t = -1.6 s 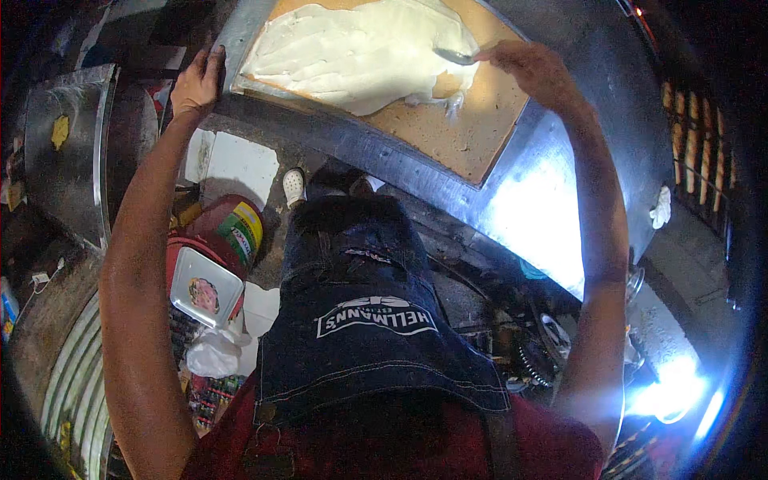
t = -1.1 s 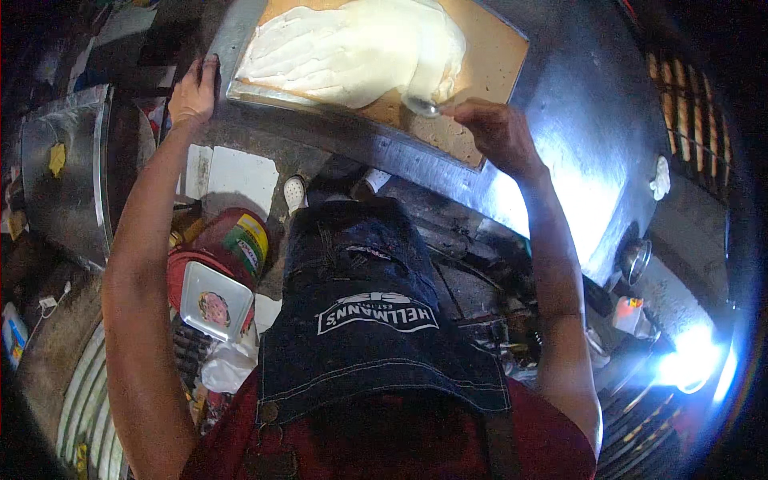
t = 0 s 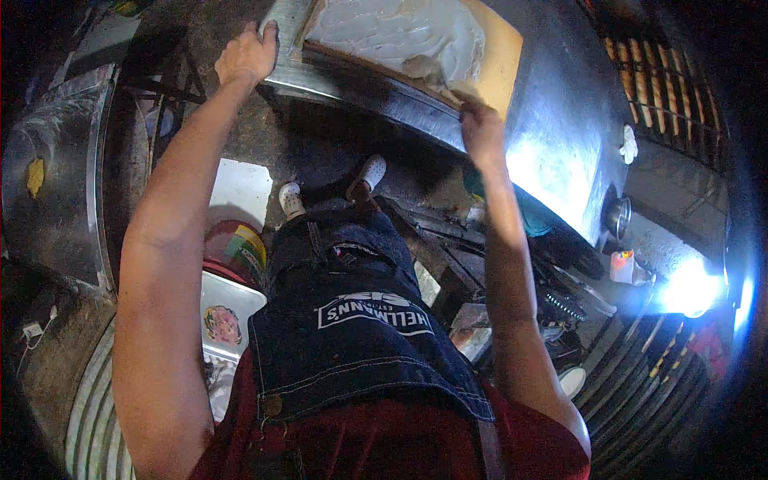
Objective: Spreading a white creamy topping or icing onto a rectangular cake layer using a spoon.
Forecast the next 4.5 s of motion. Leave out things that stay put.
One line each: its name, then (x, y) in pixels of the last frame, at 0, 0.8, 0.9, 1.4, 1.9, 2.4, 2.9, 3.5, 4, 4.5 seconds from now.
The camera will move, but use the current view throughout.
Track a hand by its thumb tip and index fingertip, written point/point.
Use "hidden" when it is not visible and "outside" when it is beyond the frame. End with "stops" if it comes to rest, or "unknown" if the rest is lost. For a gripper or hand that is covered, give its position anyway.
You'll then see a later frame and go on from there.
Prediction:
metal spoon: (446, 90) (474, 63) (490, 52) (474, 34) (476, 80) (471, 92) (453, 98) (427, 92) (449, 98) (469, 107)
left hand: (274, 25)/(250, 24) (269, 28)/(245, 29) (266, 30)/(241, 32) (244, 42)/(218, 45) (251, 35)/(222, 38) (261, 28)/(233, 27) (264, 26)/(237, 23) (270, 25)/(243, 22) stops
right hand: (463, 112)/(456, 96) (498, 80)/(490, 69) (513, 66)/(504, 56) (499, 33)/(488, 30) (499, 84)/(488, 81) (501, 110)/(489, 97) (479, 116)/(468, 105) (437, 126)/(430, 104) (460, 123)/(455, 106) (476, 127)/(469, 109)

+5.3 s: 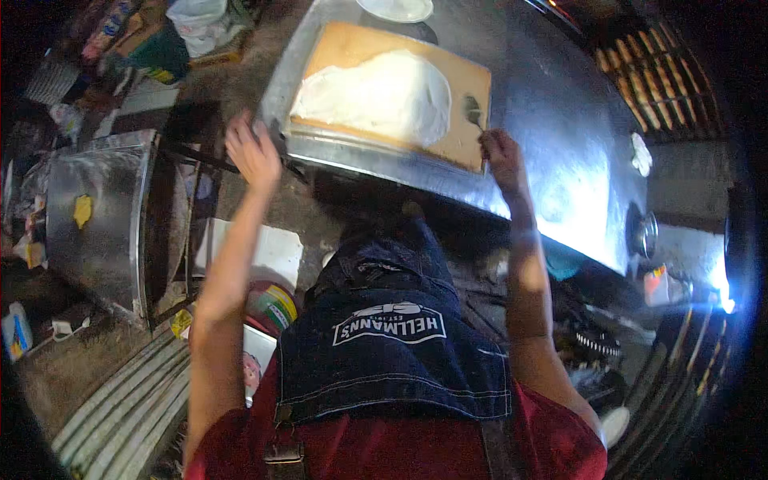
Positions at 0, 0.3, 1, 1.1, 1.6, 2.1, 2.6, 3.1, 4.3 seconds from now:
metal spoon: (476, 119) (476, 48) (514, 133) (520, 158) (509, 126) (465, 107) (457, 97) (435, 83) (458, 77)
rectangular cake on metal tray: (394, 96) (385, 104) (424, 118) (437, 120) (454, 119) stops
left hand: (264, 125)/(249, 115) (348, 167)/(339, 161) (372, 155)/(365, 156) (381, 141)/(374, 145) (366, 133)/(362, 124) (314, 121)/(291, 110) (320, 119)/(298, 105) (314, 120)/(292, 108) (315, 121)/(294, 109)
right hand: (484, 135)/(477, 140) (483, 62)/(479, 65) (516, 145)/(510, 150) (521, 170)/(515, 174) (525, 143)/(521, 140) (478, 120)/(472, 115) (476, 112)/(464, 106) (453, 88)/(447, 89) (473, 87)/(464, 87)

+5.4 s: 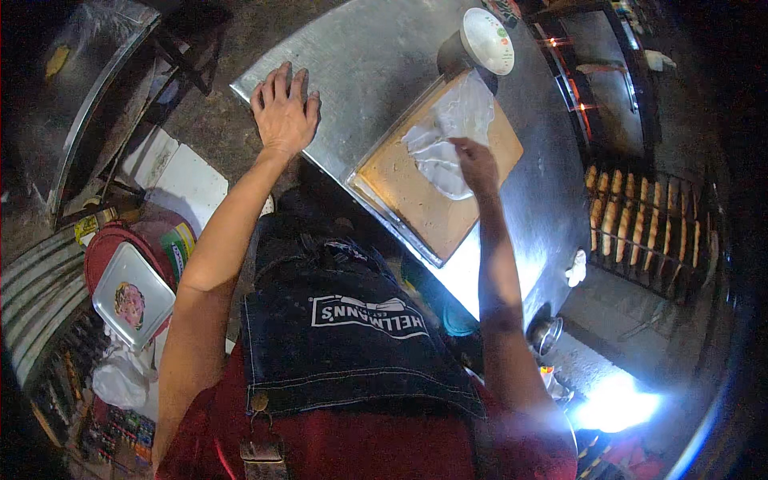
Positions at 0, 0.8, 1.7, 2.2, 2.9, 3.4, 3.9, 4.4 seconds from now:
metal spoon: (444, 138) (474, 163) (441, 157) (424, 137) (419, 139) (416, 156) (475, 174) (466, 164)
right hand: (459, 150)/(452, 143) (485, 177)/(479, 169) (452, 169)/(444, 160) (443, 151)/(438, 141) (438, 157)/(433, 148) (432, 170)/(430, 160) (482, 192)/(477, 183) (472, 185)/(467, 171)

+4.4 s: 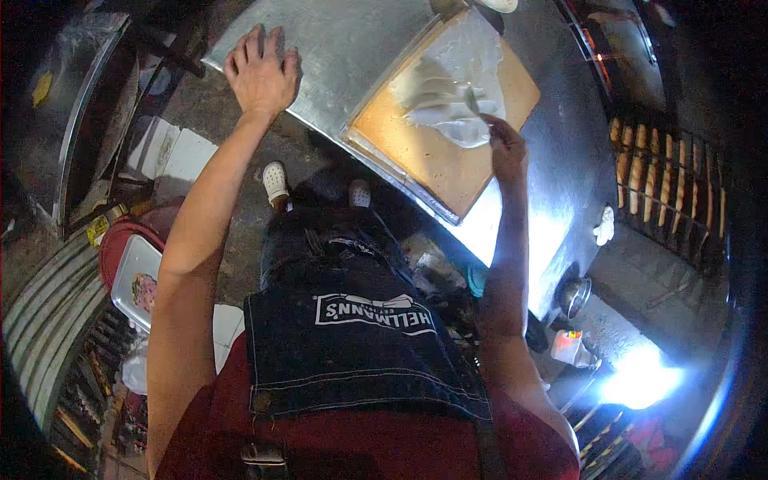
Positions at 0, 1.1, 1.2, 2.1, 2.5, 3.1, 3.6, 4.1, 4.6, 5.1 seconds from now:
metal spoon: (476, 109) (394, 130) (391, 129) (501, 106) (464, 111) (401, 135) (407, 126) (395, 116) (457, 111) (388, 143)
right hand: (485, 132)/(478, 117) (421, 144)/(410, 127) (423, 141)/(412, 125) (517, 122)/(508, 114) (483, 126)/(473, 120) (419, 156)/(414, 145) (423, 151)/(417, 134) (421, 139)/(413, 127) (470, 134)/(463, 122) (412, 168)/(405, 154)

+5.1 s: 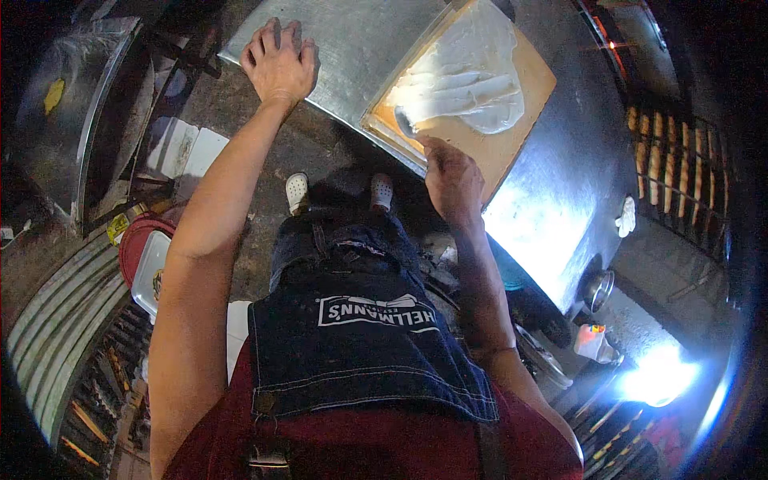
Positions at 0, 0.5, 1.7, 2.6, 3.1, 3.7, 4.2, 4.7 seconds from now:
metal spoon: (409, 130) (422, 121) (421, 115) (403, 134) (493, 128) (536, 44) (570, 132) (480, 107)
right hand: (434, 153)/(427, 140) (437, 145)/(431, 130) (434, 148)/(429, 126) (406, 178)/(411, 150) (500, 157)/(495, 155) (540, 57)/(534, 53) (563, 148)/(558, 142) (490, 123)/(483, 115)

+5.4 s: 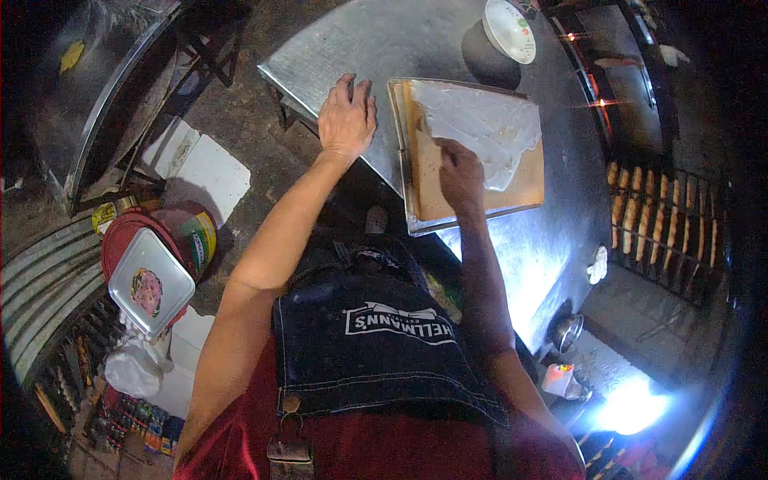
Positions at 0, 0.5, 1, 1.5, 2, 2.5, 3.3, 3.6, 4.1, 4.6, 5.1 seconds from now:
metal spoon: (430, 133) (427, 121) (423, 118) (419, 135) (451, 140) (439, 130) (465, 151) (426, 140) (419, 148) (465, 159) (438, 152)
right hand: (450, 150)/(445, 142) (438, 140)/(432, 131) (437, 143)/(432, 132) (437, 156)/(430, 143) (463, 159)/(456, 149) (450, 150)/(442, 139) (475, 171)/(470, 160) (438, 163)/(433, 149) (440, 172)/(432, 158) (475, 179)/(470, 168) (455, 174)/(447, 163)

